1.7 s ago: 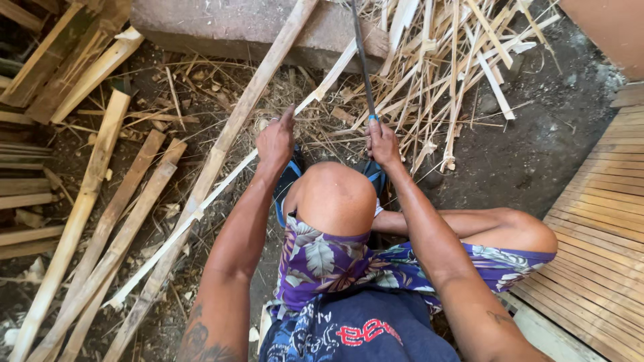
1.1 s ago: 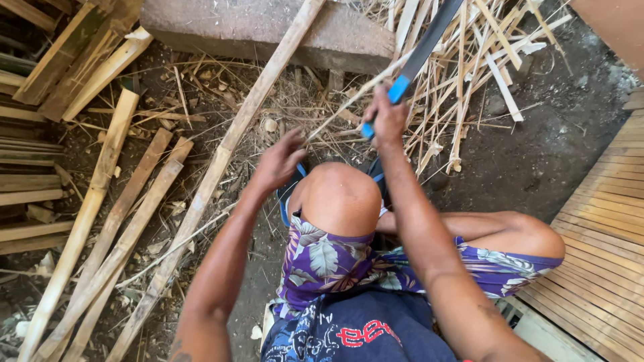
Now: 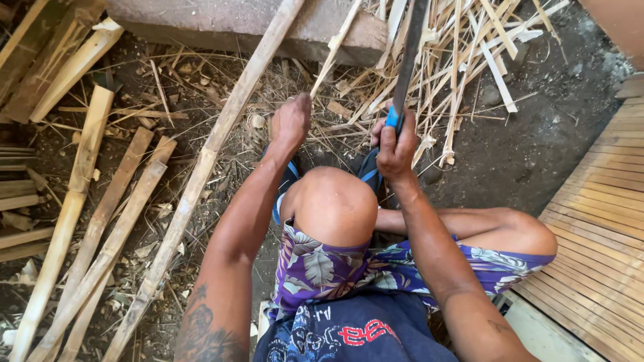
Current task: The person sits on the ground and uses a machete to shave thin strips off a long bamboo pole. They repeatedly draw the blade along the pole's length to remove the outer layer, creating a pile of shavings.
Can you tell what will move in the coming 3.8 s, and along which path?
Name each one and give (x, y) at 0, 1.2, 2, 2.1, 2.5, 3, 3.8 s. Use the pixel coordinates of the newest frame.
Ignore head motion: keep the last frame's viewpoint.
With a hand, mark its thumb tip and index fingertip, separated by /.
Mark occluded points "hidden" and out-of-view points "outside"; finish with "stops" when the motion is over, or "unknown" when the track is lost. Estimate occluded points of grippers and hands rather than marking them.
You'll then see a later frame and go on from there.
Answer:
machete with blue handle: (406, 66) (396, 123) (360, 41) (369, 28) (276, 78) (327, 20) outside
long bamboo slat: (204, 166) (204, 166) (219, 136) (235, 137) (268, 142) (257, 167) (253, 151)
left hand: (304, 99)/(303, 109) (309, 90)/(310, 60) (241, 127)/(227, 106) (245, 126)/(240, 114) (272, 132)/(270, 140) (259, 163)/(260, 174) (232, 196)/(228, 191)
right hand: (389, 124)/(389, 106) (382, 151)/(365, 155) (377, 96)/(388, 87) (385, 84)/(396, 79) (328, 112)/(345, 104) (349, 69)/(370, 68) (409, 17)/(418, 27)

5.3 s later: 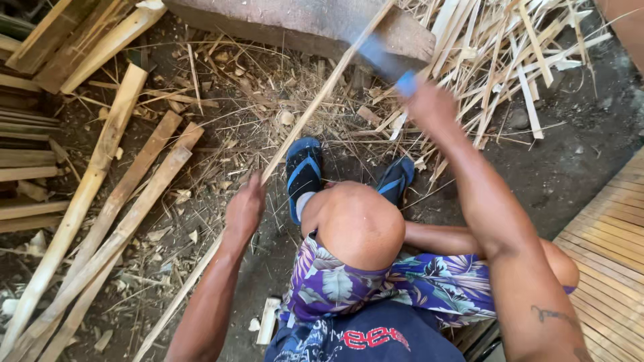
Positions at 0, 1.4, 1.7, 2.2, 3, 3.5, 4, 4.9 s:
machete with blue handle: (377, 55) (320, 79) (435, 27) (419, 49) (397, 42) (504, 18) (309, 94) (320, 63)
long bamboo slat: (270, 171) (276, 164) (277, 168) (278, 169) (275, 172) (283, 167) (291, 158) (267, 165)
left hand: (266, 186)/(261, 173) (251, 210)/(243, 203) (244, 225)/(236, 214) (256, 216)/(243, 198) (267, 204)/(258, 189) (238, 243)/(231, 224) (296, 164)/(293, 169) (240, 213)/(239, 206)
right hand: (389, 101)/(403, 98) (371, 126)/(384, 104) (441, 66)/(455, 70) (432, 99)/(447, 97) (394, 99)/(412, 95) (483, 51)/(488, 63) (350, 140)/(368, 133) (361, 116)/(379, 103)

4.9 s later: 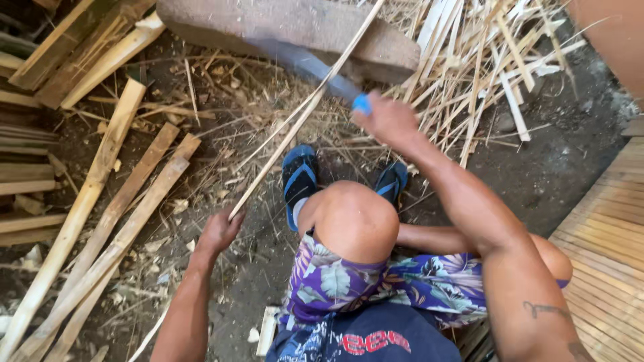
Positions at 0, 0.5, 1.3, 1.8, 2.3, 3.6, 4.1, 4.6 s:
machete with blue handle: (317, 68) (403, 24) (275, 171) (332, 74) (460, 26) (447, 107) (398, 6) (354, 62)
long bamboo slat: (267, 168) (258, 174) (262, 181) (254, 177) (242, 179) (222, 159) (248, 180) (148, 253)
left hand: (241, 215)/(240, 210) (237, 215)/(233, 203) (254, 195)/(254, 178) (260, 189)/(253, 181) (241, 186)/(227, 167) (234, 144)/(246, 139) (257, 167)/(255, 151) (192, 198)/(170, 181)
right hand: (357, 117)/(374, 105) (408, 70)/(421, 76) (333, 172)/(340, 157) (371, 124)/(383, 114) (461, 66)/(465, 78) (415, 139)/(398, 147) (416, 96)/(436, 86) (397, 129)/(400, 111)

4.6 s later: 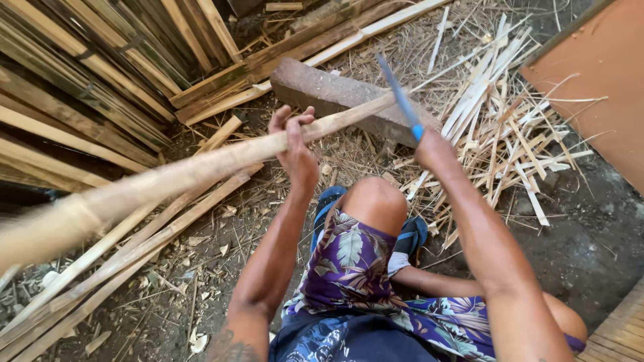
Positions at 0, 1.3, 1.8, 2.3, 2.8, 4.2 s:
machete with blue handle: (401, 99) (432, 155) (378, 109) (325, 142) (363, 117) (336, 144)
long bamboo slat: (257, 151) (347, 137) (339, 141) (339, 134) (328, 145) (325, 153)
left hand: (296, 123)/(290, 109) (343, 149)/(339, 139) (327, 159)/(325, 164) (322, 161)/(314, 163) (275, 190)/(270, 196) (301, 169)/(301, 167)
right hand: (425, 147)/(428, 137) (418, 164)/(422, 167) (397, 145)/(405, 146) (380, 145)/(391, 142) (411, 131)/(418, 137) (399, 143)/(413, 143)

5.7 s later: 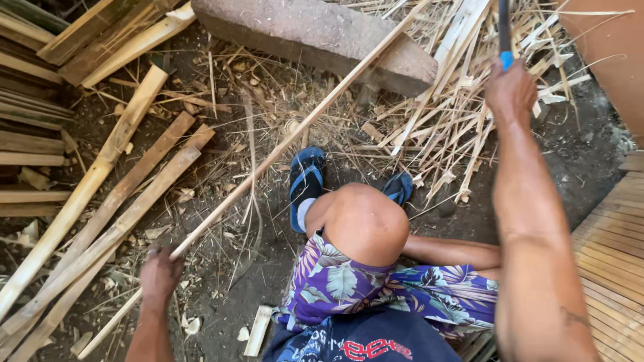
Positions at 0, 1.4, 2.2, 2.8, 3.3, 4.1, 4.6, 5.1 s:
machete with blue handle: (504, 28) (261, 167) (455, 21) (310, 77) (284, 137) (409, 53) (385, 55) (428, 42)
long bamboo slat: (262, 169) (270, 150) (252, 168) (281, 146) (273, 156) (299, 134) (274, 164) (269, 175)
left hand: (181, 254)/(175, 240) (253, 182)/(244, 181) (210, 232)/(201, 230) (266, 181)/(260, 176) (237, 216)/(231, 212) (340, 88)/(334, 81) (279, 173)/(275, 166) (236, 221)/(238, 206)
right hand: (482, 66)/(491, 75) (329, 159)/(344, 142) (448, 58)/(459, 66) (346, 134)/(361, 123) (344, 149)/(357, 137) (414, 88)/(425, 98) (389, 99)/(406, 99) (426, 76)/(442, 80)

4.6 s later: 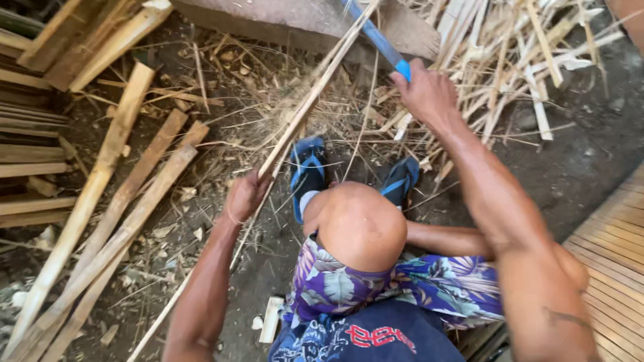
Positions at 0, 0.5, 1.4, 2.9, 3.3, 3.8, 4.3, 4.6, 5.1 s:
machete with blue handle: (376, 38) (425, 18) (325, 74) (338, 77) (307, 82) (399, 26) (470, 15) (279, 162) (405, 36)
long bamboo slat: (269, 164) (266, 174) (270, 172) (277, 172) (267, 175) (271, 171) (270, 176) (269, 178) (262, 175)
left hand: (275, 173)/(270, 166) (236, 223)/(238, 208) (246, 209)/(246, 194) (276, 187)/(276, 191) (271, 196)/(264, 207) (249, 223)/(243, 230) (247, 225)/(242, 216) (262, 192)/(257, 183) (236, 229)/(231, 216)
right hand: (384, 87)/(404, 84) (424, 58)/(443, 60) (372, 120)/(387, 109) (370, 128)/(385, 121) (351, 130)/(369, 122) (409, 76)/(422, 81) (448, 40)/(451, 48) (348, 153)/(360, 139) (408, 83)/(418, 75)

